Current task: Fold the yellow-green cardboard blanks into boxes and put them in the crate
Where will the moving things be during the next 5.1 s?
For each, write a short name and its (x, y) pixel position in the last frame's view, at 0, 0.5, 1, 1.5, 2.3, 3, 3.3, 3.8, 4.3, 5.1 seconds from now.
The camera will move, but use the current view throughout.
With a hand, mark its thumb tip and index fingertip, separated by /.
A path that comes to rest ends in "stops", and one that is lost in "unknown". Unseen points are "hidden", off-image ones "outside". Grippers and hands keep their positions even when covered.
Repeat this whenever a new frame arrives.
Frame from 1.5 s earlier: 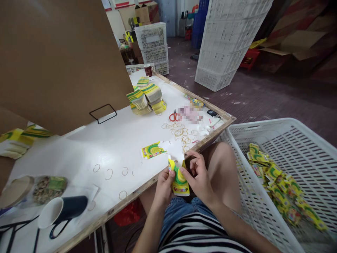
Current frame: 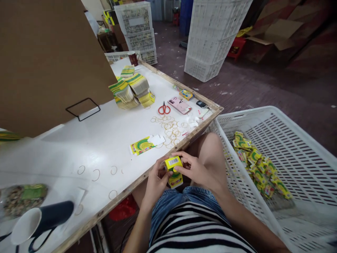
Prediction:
yellow-green cardboard box blank: (174, 171) (174, 171) (176, 171) (176, 170) (205, 145) hidden hidden hidden hidden hidden
yellow-green cardboard box blank: (145, 145) (145, 145) (145, 145) (145, 145) (145, 145) (147, 150) (148, 150) (168, 153) (177, 171) (178, 175)
left hand: (173, 172)/(169, 158) (174, 171)/(169, 157) (176, 170)/(170, 156) (176, 169)/(170, 155) (166, 151)/(159, 137) (146, 147)/(141, 148) (146, 152)/(138, 151) (166, 159)/(161, 150) (176, 168)/(182, 161) (177, 174)/(172, 161)
right hand: (175, 167)/(171, 157) (177, 163)/(173, 156) (176, 166)/(173, 155) (177, 165)/(174, 154) (220, 141)/(221, 137) (186, 151)/(186, 149) (181, 151)/(181, 151) (171, 163)/(168, 147) (176, 163)/(178, 155) (180, 161)/(177, 161)

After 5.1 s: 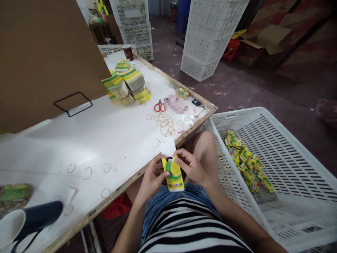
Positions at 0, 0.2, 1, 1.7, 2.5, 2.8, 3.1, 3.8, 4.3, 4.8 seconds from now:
yellow-green cardboard box blank: (173, 173) (175, 174) (174, 168) (177, 168) (212, 136) hidden hidden hidden hidden hidden
stack of yellow-green cardboard blanks: (115, 86) (115, 86) (115, 86) (115, 86) (115, 86) (115, 86) (115, 86) (115, 86) (115, 86) (116, 93)
left hand: (172, 172)/(167, 159) (173, 174)/(165, 156) (174, 168)/(170, 154) (174, 169)/(172, 156) (173, 158)/(173, 149) (153, 155)/(153, 148) (133, 154)/(133, 149) (140, 158)/(143, 153) stops
right hand: (175, 159)/(172, 159) (176, 157)/(175, 161) (182, 158)/(178, 152) (180, 159)/(174, 152) (232, 139)/(228, 136) (219, 142)/(222, 144) (217, 140)/(217, 143) (209, 129)/(211, 129) (165, 74)/(175, 64) (103, 95)/(106, 86)

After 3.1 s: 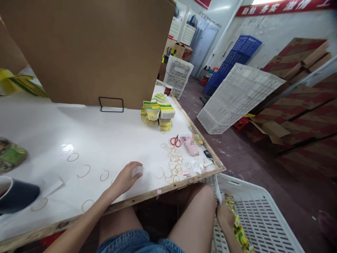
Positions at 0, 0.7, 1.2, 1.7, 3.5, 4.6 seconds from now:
stack of yellow-green cardboard blanks: (151, 110) (151, 110) (151, 110) (151, 112) (154, 166) (156, 166)
red-handled scissors: (175, 141) (175, 141) (175, 141) hidden (176, 141) (162, 184)
left hand: (141, 172)/(143, 167) (144, 179)/(149, 175) (146, 180)/(152, 175) (145, 179)/(149, 175) (148, 166)/(150, 156) (151, 157)/(154, 161)
right hand: (220, 201)/(218, 205) (214, 184)/(217, 185) (200, 121)/(209, 118) (142, 109)/(148, 105) (176, 138)/(179, 137) (167, 169)/(155, 186)

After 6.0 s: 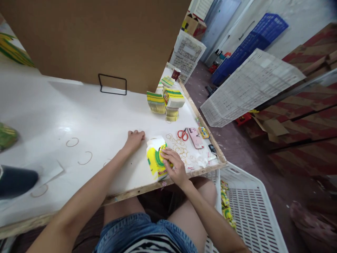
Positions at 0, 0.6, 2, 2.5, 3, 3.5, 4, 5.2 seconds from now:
yellow-green cardboard box blank: hidden hidden hidden hidden (170, 158) (193, 173) (187, 194) (177, 202)
left hand: (142, 138)/(144, 140) (143, 136)/(146, 138) (160, 171)/(166, 164) (160, 175)/(168, 162) (166, 173)/(172, 170) (185, 193)/(192, 184) (191, 193)/(194, 183) (178, 189)/(186, 194)
right hand: (165, 160)/(159, 154) (178, 160)/(174, 156) (167, 161)/(170, 155) (169, 161)/(168, 157) (185, 164)/(176, 168) (197, 178)/(192, 177) (192, 189)/(192, 190) (184, 194)/(184, 182)

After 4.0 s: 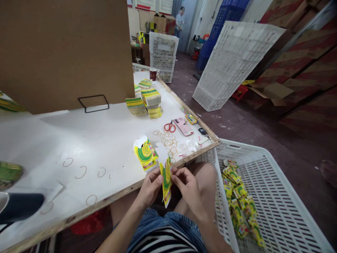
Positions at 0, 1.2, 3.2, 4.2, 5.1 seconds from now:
yellow-green cardboard box blank: (166, 181) (160, 190) (161, 191) (153, 184) (153, 184)
left hand: (164, 178)/(173, 169) (156, 179)/(169, 181) (158, 190)/(160, 177) (149, 185)/(152, 176) (152, 187)/(151, 184)
right hand: (172, 175)/(176, 176) (166, 182)/(163, 171) (164, 191)/(162, 180) (154, 183)/(155, 183) (156, 183)/(157, 185)

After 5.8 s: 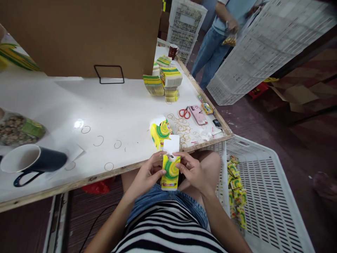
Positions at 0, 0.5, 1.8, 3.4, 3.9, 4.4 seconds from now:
stack of yellow-green cardboard blanks: (161, 131) (161, 131) (161, 131) (161, 131) (130, 143) (109, 151)
yellow-green cardboard box blank: (171, 169) (173, 182) (162, 172) hidden hidden hidden
left hand: (168, 171)/(166, 155) (173, 182)/(169, 172) (160, 170)/(158, 157) (42, 192)/(33, 189) (40, 207)/(33, 203) (53, 202)/(53, 196)
right hand: (176, 164)/(172, 156) (178, 167)/(176, 174) (164, 166)/(162, 156) (221, 144)/(228, 137) (133, 141)/(137, 138) (111, 148)/(118, 143)

